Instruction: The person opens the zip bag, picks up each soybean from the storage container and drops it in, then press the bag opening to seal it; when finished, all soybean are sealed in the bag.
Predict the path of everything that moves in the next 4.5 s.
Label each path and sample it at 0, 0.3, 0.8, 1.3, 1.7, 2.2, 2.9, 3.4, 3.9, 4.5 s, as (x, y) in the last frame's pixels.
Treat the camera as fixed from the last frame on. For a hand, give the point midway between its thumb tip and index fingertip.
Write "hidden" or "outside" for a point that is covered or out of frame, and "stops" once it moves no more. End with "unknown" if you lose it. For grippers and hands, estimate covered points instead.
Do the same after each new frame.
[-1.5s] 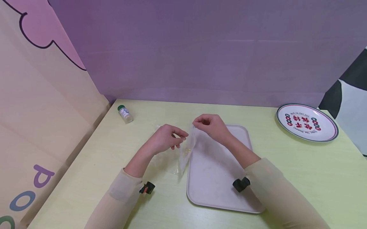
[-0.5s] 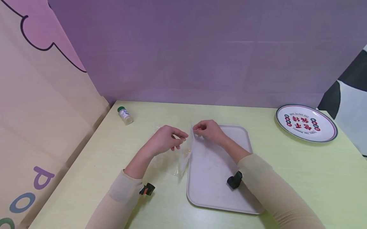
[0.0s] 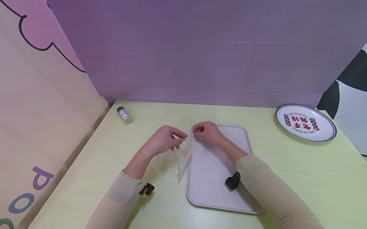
soybean: hidden hidden hidden (194, 132) (195, 128) (197, 124) (193, 131) (190, 136) hidden hidden
right hand: (200, 133) (201, 134) (201, 134) (202, 132) (202, 128) (204, 126) (200, 131) (198, 135) (199, 127) (203, 122)

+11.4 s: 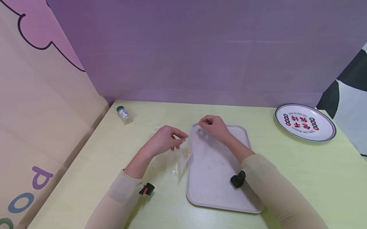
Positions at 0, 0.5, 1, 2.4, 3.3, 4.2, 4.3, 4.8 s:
soybean: hidden hidden (198, 128) (196, 127) (194, 126) (191, 135) hidden hidden
right hand: (205, 124) (205, 127) (204, 128) (203, 128) (202, 127) (199, 135) (200, 133) (209, 126)

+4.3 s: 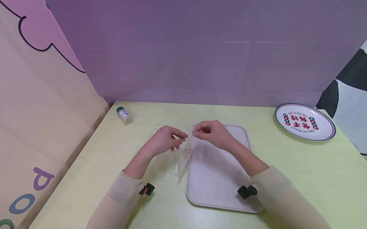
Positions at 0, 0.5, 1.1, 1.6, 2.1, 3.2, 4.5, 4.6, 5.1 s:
clear plastic zip bag: (175, 154) (176, 154) (179, 158) (183, 148) (188, 144) (187, 151) (191, 145) (191, 145) (194, 149)
left hand: (192, 139) (194, 140) (195, 144) (197, 136) (198, 131) (197, 138) (198, 136) stops
right hand: (200, 134) (209, 126) (207, 130) (210, 131) (210, 129) (203, 139) (207, 135) stops

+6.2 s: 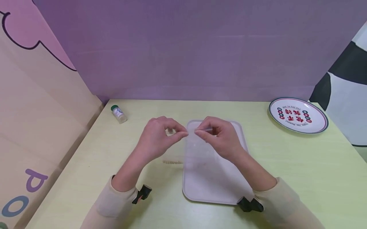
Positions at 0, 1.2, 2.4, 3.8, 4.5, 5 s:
clear plastic zip bag: (189, 146) (192, 141) (193, 140) (194, 135) (194, 133) (195, 125)
left hand: (194, 133) (188, 129) (186, 126) (178, 119) (176, 116) (175, 109)
right hand: (204, 133) (213, 126) (213, 125) (218, 121) (218, 120) (224, 115)

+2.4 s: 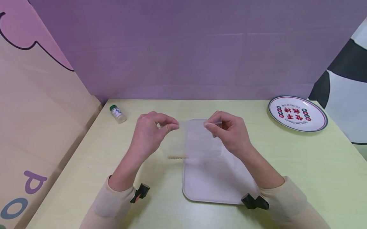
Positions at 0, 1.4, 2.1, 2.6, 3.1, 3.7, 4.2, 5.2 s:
clear plastic zip bag: (193, 140) (194, 135) (194, 133) (194, 125) (196, 126) (185, 128) (168, 129) (159, 144)
left hand: (185, 126) (178, 119) (176, 116) (175, 109) (185, 123) (172, 112) (160, 108) (154, 121)
right hand: (212, 125) (217, 120) (218, 120) (224, 114) (228, 111) (227, 105) (232, 104) (234, 103)

